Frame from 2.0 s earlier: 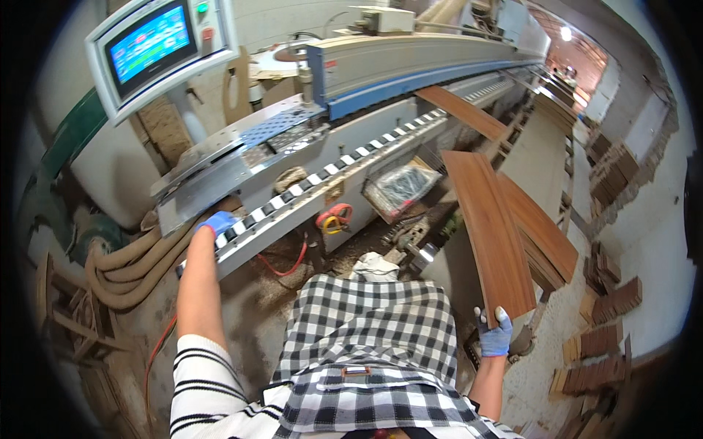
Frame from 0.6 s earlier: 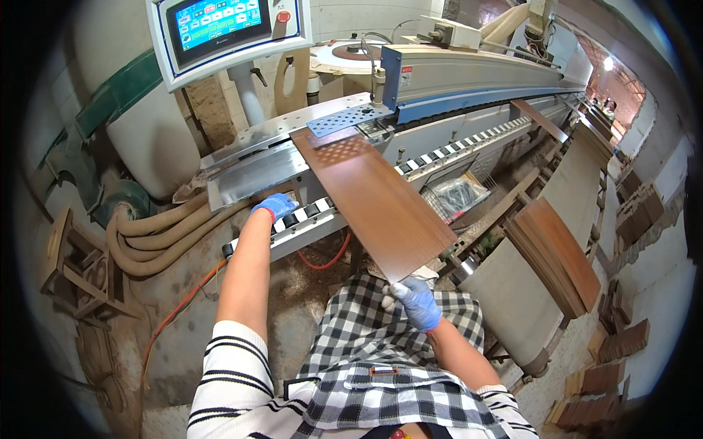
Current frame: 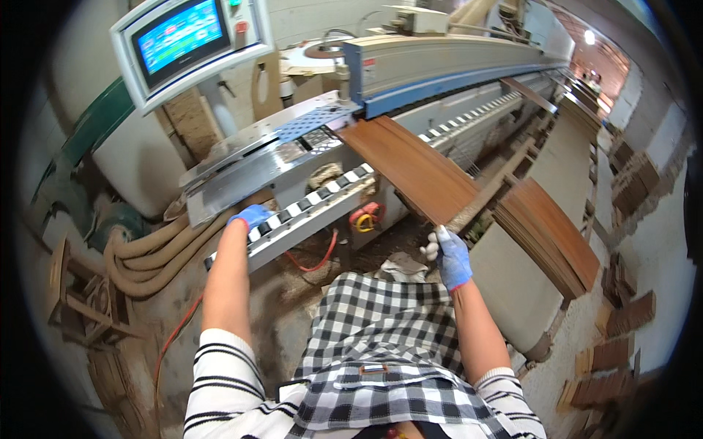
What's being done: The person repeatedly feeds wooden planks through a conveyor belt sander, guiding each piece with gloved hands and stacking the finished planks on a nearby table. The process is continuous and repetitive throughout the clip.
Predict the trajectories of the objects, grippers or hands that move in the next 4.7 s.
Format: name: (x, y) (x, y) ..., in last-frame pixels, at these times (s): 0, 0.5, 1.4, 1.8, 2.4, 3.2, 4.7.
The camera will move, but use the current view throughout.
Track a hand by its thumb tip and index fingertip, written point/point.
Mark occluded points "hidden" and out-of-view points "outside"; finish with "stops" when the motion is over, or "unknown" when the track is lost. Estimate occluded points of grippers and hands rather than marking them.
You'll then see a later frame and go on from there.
brown wooden plank: (412, 167) (508, 109) stops
brown wooden plank: (557, 229) (557, 229) (553, 241) (528, 236) (344, 214) (328, 206) (522, 128)
brown wooden plank: hidden hidden (583, 243) (583, 243) (583, 243) (583, 243) (552, 227)
left hand: (273, 215)/(268, 218) (245, 215)/(248, 218) (240, 225)/(240, 226) (261, 217)/(259, 220) (275, 215)/(269, 216) (273, 213)/(267, 214) (230, 220)/(232, 223)
right hand: (441, 226)/(432, 237) (565, 284)/(575, 287) (551, 293)/(547, 294) (527, 317)/(521, 309) (399, 281)/(383, 281) (367, 285)/(359, 287) (582, 276)/(586, 282)

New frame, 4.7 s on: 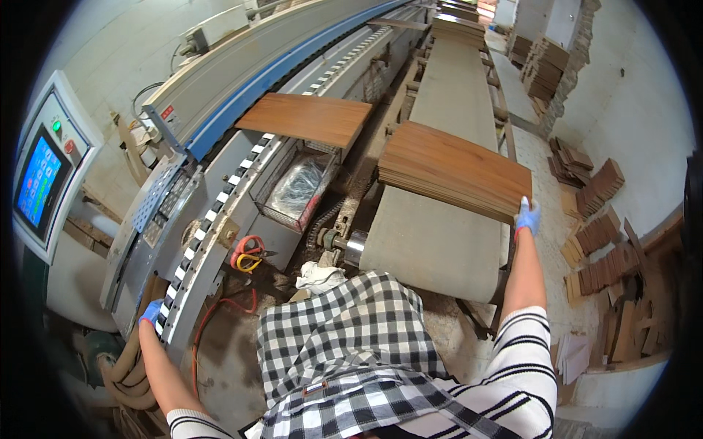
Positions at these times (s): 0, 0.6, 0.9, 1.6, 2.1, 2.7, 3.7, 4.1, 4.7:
brown wooden plank: (464, 160) (463, 204) (426, 218) (136, 331) (113, 342) (175, 255) (356, 59) stops
stack of wooden planks: (457, 171) (457, 171) (457, 171) (457, 171) (457, 171) (457, 171) (446, 174) (439, 175) (432, 176)
brown wooden plank: hidden (424, 201) (424, 201) (424, 201) (424, 201) (424, 201) (448, 164) (442, 165) (439, 168)
left hand: (161, 300)/(165, 301) (171, 291)/(173, 292) (174, 291)/(178, 292) (182, 283)/(182, 284) (183, 282)/(180, 280) (182, 285)/(179, 286) (154, 322)/(155, 320) (142, 327)/(143, 334) (140, 327)/(140, 333)
right hand: (522, 197)/(531, 200) (497, 263)/(493, 263) (473, 289)/(467, 276) (275, 322)/(271, 319) (251, 344)/(250, 336) (288, 278)/(292, 288) (471, 142)/(481, 148) (460, 142)/(466, 152) (458, 146)/(459, 159)

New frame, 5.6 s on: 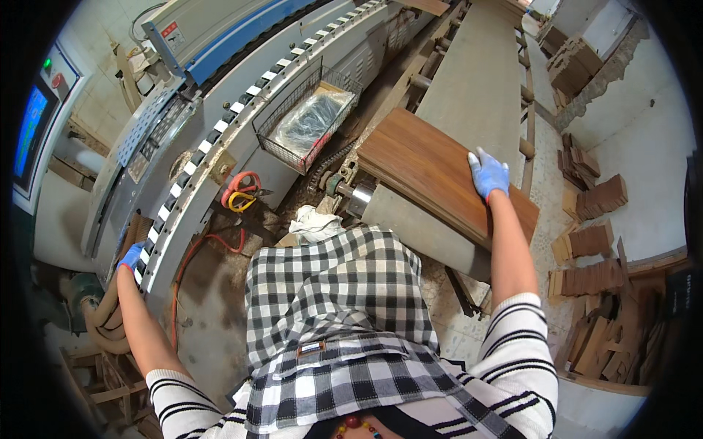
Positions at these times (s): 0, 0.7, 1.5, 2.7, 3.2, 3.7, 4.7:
stack of wooden planks: (442, 178) (422, 238) stops
brown wooden plank: (446, 169) (456, 194) (197, 254) (135, 228) outside stops
brown wooden plank: hidden hidden (436, 214) (436, 214) (436, 214) (454, 179) (367, 204)
left hand: (141, 241)/(143, 241) (159, 225)/(160, 225) (164, 225)/(163, 225) stops
right hand: (472, 155)/(481, 150) (515, 265)/(509, 261) (373, 275)/(360, 256) (286, 228)/(286, 243) (371, 174)/(366, 168) (515, 245)/(522, 240) (443, 281)/(432, 269)

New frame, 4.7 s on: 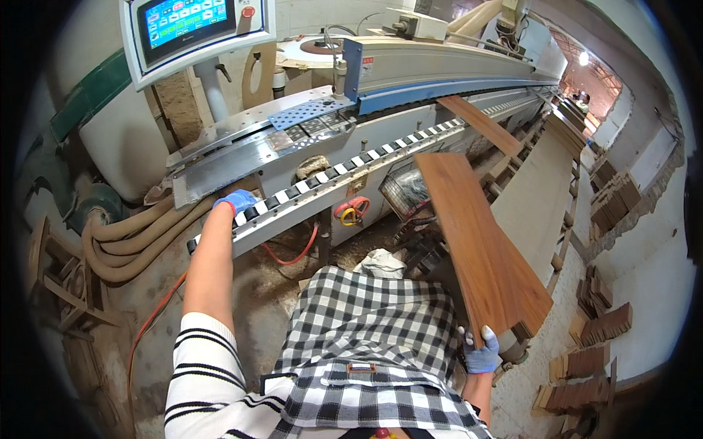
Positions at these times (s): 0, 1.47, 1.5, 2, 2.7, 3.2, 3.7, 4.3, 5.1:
brown wooden plank: (477, 241) (333, 178) (337, 177) (398, 162) (489, 112) stops
brown wooden plank: (528, 285) (528, 285) (528, 285) (528, 285) (507, 263) (512, 268) (501, 257) (332, 208) (291, 196)
right hand: (486, 329)/(478, 321) (371, 264)/(364, 267) (376, 260)/(369, 265) (425, 226)/(417, 236) (530, 332)/(534, 333) (503, 330)/(497, 330) (489, 330)/(485, 319) (386, 286)/(374, 277) (339, 284)/(334, 285)

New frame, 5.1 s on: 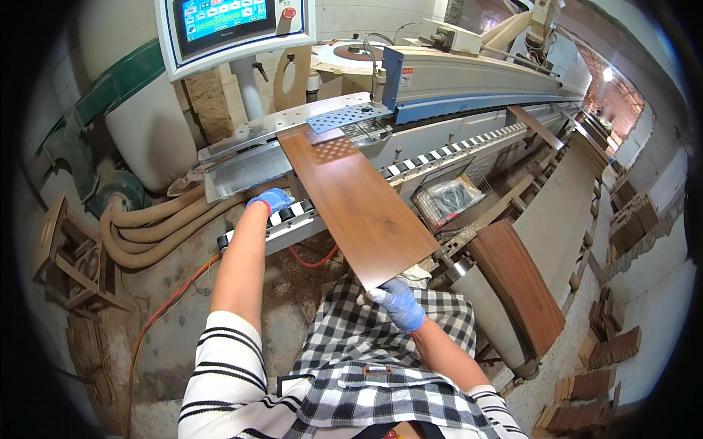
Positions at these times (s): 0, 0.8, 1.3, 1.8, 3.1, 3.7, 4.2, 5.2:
brown wooden plank: (356, 203) (444, 174) (536, 129) stops
brown wooden plank: (524, 281) (524, 281) (524, 281) (527, 281) (451, 232) (353, 206) (376, 195) (526, 150)
left hand: (293, 202)/(287, 201) (288, 204)/(283, 203) (279, 200)/(275, 201) (281, 200)/(278, 202) (294, 200)/(287, 201) (295, 202)/(289, 204) (294, 201)/(287, 201) (285, 202)/(280, 202)
right hand: (370, 290)/(364, 291) (466, 236)/(453, 245) (550, 331)/(563, 332) (555, 341)/(556, 347) (481, 323)/(472, 303) (370, 295)/(357, 289) (397, 276)/(385, 279) (540, 315)/(545, 313)

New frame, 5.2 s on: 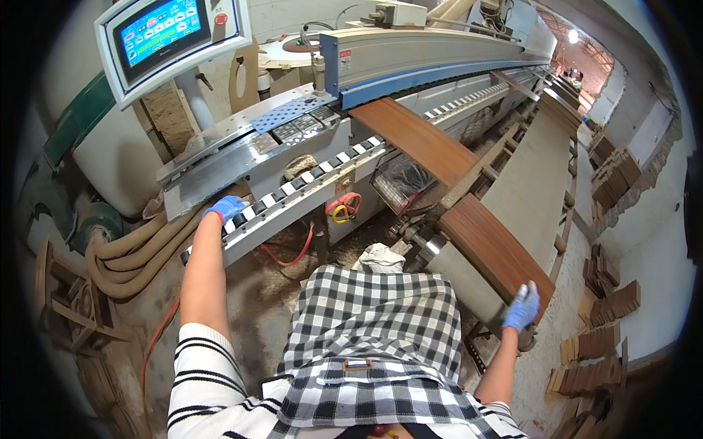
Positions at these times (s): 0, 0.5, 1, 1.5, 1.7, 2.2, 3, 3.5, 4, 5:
brown wooden plank: (502, 251) (505, 254) (505, 274) (493, 260) (455, 227) (319, 204) (339, 180) (394, 152) stops
right hand: (526, 286)/(532, 284) (548, 308)/(554, 312) (522, 347)/(514, 344) (509, 338)/(504, 328) (497, 320)/(490, 308) (351, 284)/(336, 275) (370, 254)/(359, 259) (435, 216)/(422, 221) (537, 326)/(538, 326) (511, 317)/(503, 317)

